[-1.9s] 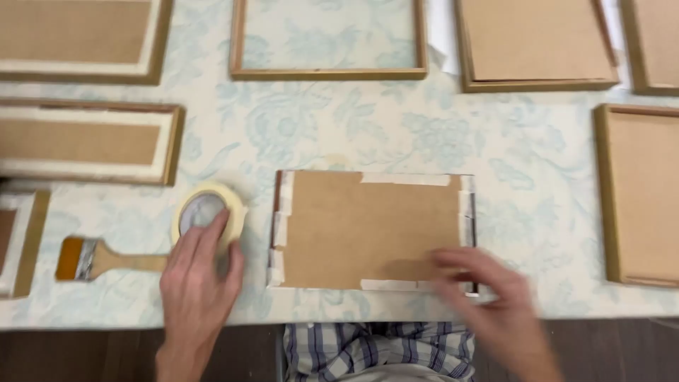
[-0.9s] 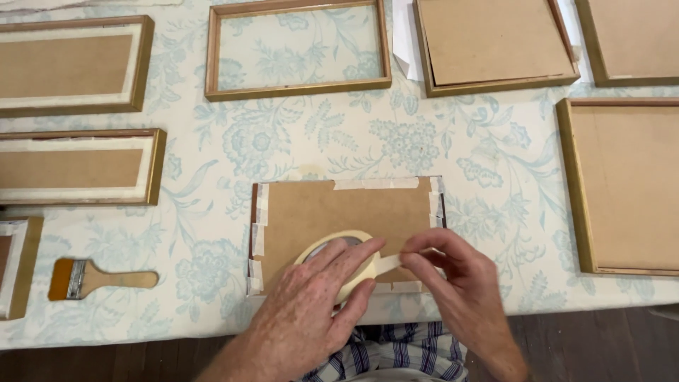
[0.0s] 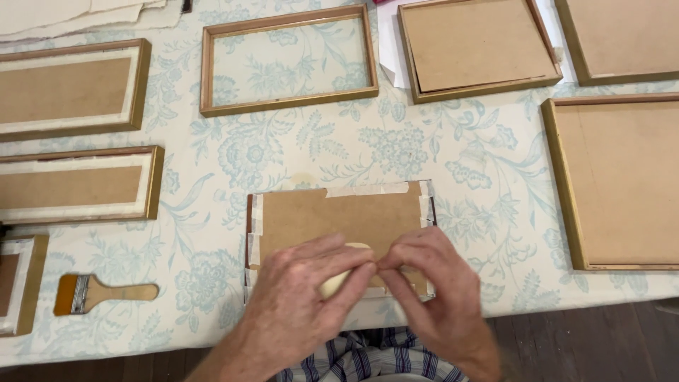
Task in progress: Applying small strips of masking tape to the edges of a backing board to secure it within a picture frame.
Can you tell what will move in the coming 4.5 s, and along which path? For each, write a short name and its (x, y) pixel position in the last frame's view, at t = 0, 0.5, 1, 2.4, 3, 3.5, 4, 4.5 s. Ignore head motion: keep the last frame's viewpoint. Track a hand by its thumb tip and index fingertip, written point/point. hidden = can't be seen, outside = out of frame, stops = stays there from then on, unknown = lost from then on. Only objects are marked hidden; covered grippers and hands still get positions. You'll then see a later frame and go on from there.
roll of masking tape: (342, 270) (172, 228) (193, 227) (201, 237) stops
taped backing board with dark red face: (342, 238) (342, 238) (342, 238) (344, 262) (349, 298) (346, 298) (348, 298) (341, 296)
small strip of masking tape: hidden (427, 267) (437, 256) hidden (478, 230) (466, 240) (465, 244) (467, 258)
left hand: (370, 270)/(376, 254) (203, 228)/(195, 212) (235, 238)/(217, 206) (411, 224)/(405, 201) (433, 234)/(467, 220) (447, 243)/(443, 246) (453, 254)/(446, 245) (450, 282)/(469, 246)
right hand: (380, 273)/(380, 264) (437, 271)/(430, 266) (447, 262)/(439, 257) (509, 285)/(501, 275) (496, 228)/(490, 216) (495, 267)/(490, 217) (481, 253)/(476, 235) (488, 262)/(478, 249)

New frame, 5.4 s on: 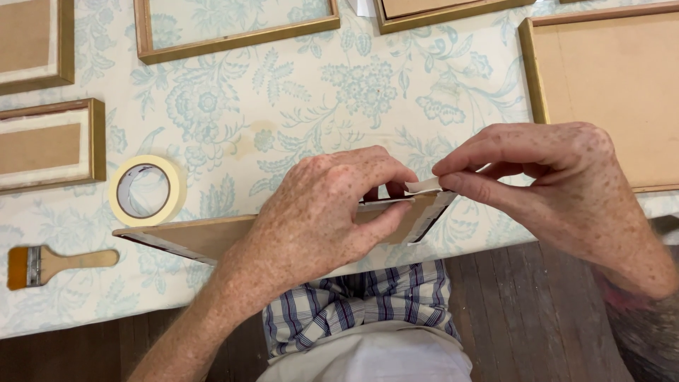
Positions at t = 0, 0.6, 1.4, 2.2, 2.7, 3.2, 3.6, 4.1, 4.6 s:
taped backing board with dark red face: (292, 230) (291, 229) (290, 229) (292, 228) (291, 229) (291, 224) (306, 188) (309, 190) (307, 184)
small strip of masking tape: (422, 186) (421, 187) (421, 189) (424, 191) (425, 192) (426, 187) (401, 117) (385, 121) (385, 121)
left hand: (405, 203)/(413, 183) (405, 204)/(414, 187) (407, 204)/(412, 191) (409, 203)/(413, 199) (406, 205)/(414, 199) (407, 197)/(412, 192) (390, 127)/(389, 133) (376, 148)/(376, 114) (379, 157)/(379, 125)
right hand: (441, 186)/(436, 177) (443, 186)/(438, 180) (443, 186)/(437, 181) (445, 189)/(435, 182) (456, 188)/(428, 188) (441, 204)/(431, 188) (416, 133)/(411, 123) (403, 145)/(406, 121) (410, 149)/(393, 127)

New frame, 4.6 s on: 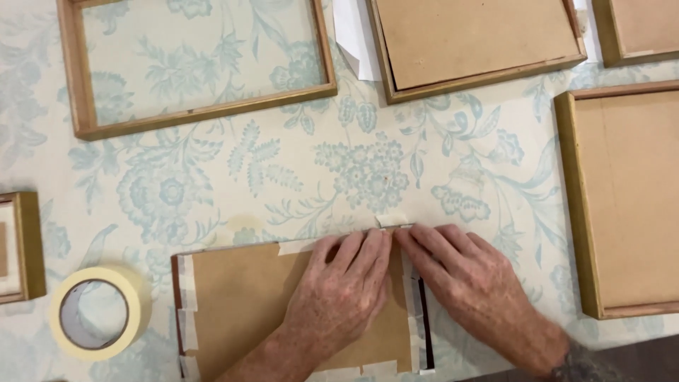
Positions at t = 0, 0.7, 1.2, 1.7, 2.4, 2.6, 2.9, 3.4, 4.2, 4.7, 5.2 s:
left hand: (387, 268)/(387, 232) (369, 243)/(381, 229) (373, 232)/(376, 211) (380, 225)/(381, 213) (401, 286)/(378, 245) (403, 288)/(383, 246) (405, 287)/(385, 246) (388, 241)/(381, 235) (386, 256)/(379, 210) (389, 259)/(378, 213) (387, 254)/(379, 233)
right hand: (424, 254)/(404, 229) (410, 241)/(398, 221) (402, 217)/(397, 200) (398, 219)/(386, 208) (389, 225)/(385, 219) (389, 222)/(385, 217) (390, 220)/(386, 217) (395, 228)/(385, 219) (396, 231)/(391, 226) stops

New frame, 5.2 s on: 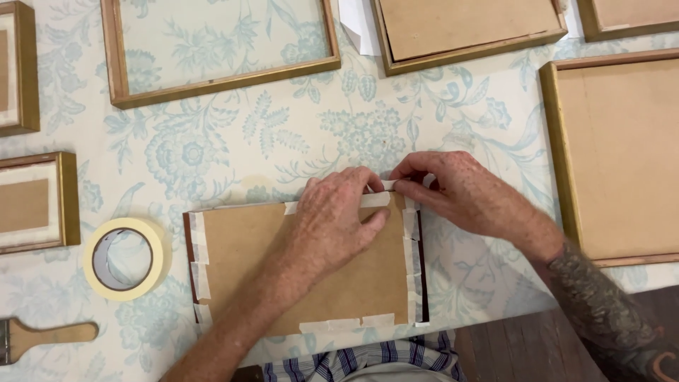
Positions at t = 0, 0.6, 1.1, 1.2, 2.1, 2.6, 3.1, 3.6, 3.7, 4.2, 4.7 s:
small strip of masking tape: (388, 185) (398, 190) (388, 182) (387, 181) (388, 181) (388, 183) (389, 181) (388, 181) (387, 182) (388, 181) (402, 191)
left hand: (385, 212)/(378, 194) (384, 209)/(382, 193) (380, 193)/(381, 188) (384, 189)/(383, 182) (381, 184)/(379, 184) (381, 184)/(381, 185) (382, 184)/(381, 183) (383, 186)/(382, 182) (384, 187)/(383, 181) (389, 267)/(364, 189) (396, 272)/(382, 195)
right hand: (394, 186)/(389, 188) (398, 203)/(393, 201) (394, 186)/(396, 185) (395, 185)/(395, 185) (394, 185)/(397, 180) (398, 184)/(398, 180) (398, 182)/(396, 180) (398, 176)/(394, 175) (397, 177)/(394, 174) (397, 175)/(395, 175) (413, 187)/(406, 184)

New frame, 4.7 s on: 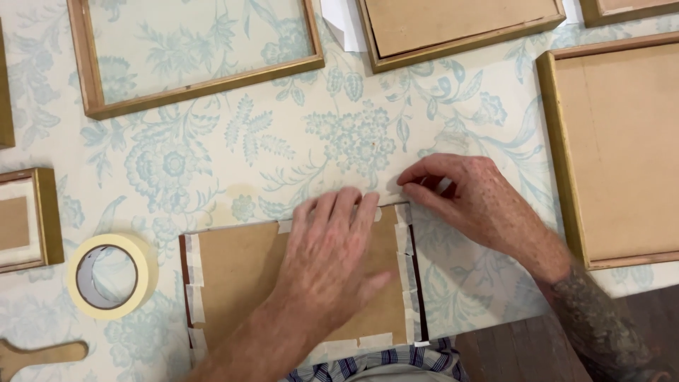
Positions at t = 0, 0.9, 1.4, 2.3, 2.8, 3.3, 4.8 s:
taped backing board with dark red face: (302, 286) (278, 307) outside outside outside (242, 379) (241, 381)
small strip of masking tape: (393, 194) (397, 229) outside outside (443, 362) (433, 349) outside
left hand: (390, 277)/(372, 198) (362, 252)/(355, 249) outside outside (430, 376)/(420, 372) (428, 357)/(412, 354) (418, 358)/(408, 355)
right hand: (403, 190)/(396, 187) (393, 350)/(397, 295) outside outside (468, 355)/(448, 341) (463, 343)/(450, 330) (446, 381)/(420, 346)

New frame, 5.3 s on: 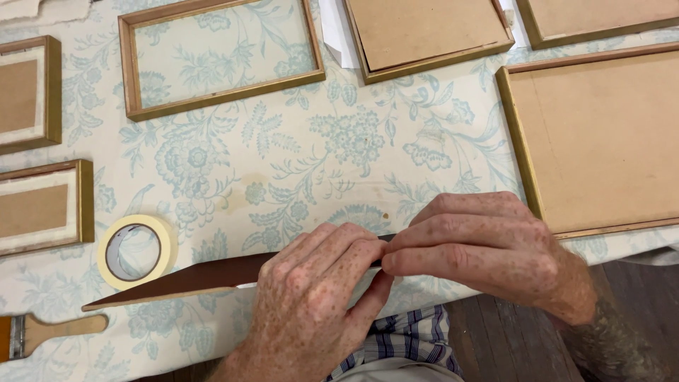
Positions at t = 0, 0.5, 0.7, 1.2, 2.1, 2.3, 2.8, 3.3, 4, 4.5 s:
taped backing board with dark red face: (260, 272) (268, 280) (293, 307) (306, 324) (313, 320) (313, 320) (311, 322) (307, 321) (250, 258) (246, 243)
small strip of masking tape: hidden hidden hidden outside outside outside (417, 379) (431, 375) (472, 319) (411, 263)
left hand: (388, 256)/(384, 255) (400, 285)/(393, 270) (411, 339)/(411, 329) (412, 377)/(406, 370) (412, 363)/(408, 361) (412, 363)/(408, 362) (412, 364)/(404, 363) (412, 367)/outside (381, 235)/(380, 209) (379, 239)/(375, 216)
right hand: (413, 280)/(383, 252) (414, 349)/(397, 305) outside outside/(392, 381) (425, 303)/(422, 305) (420, 304)/(418, 307) (396, 377)/outside (457, 378)/outside (474, 335)/(471, 309) (403, 267)/(410, 254)

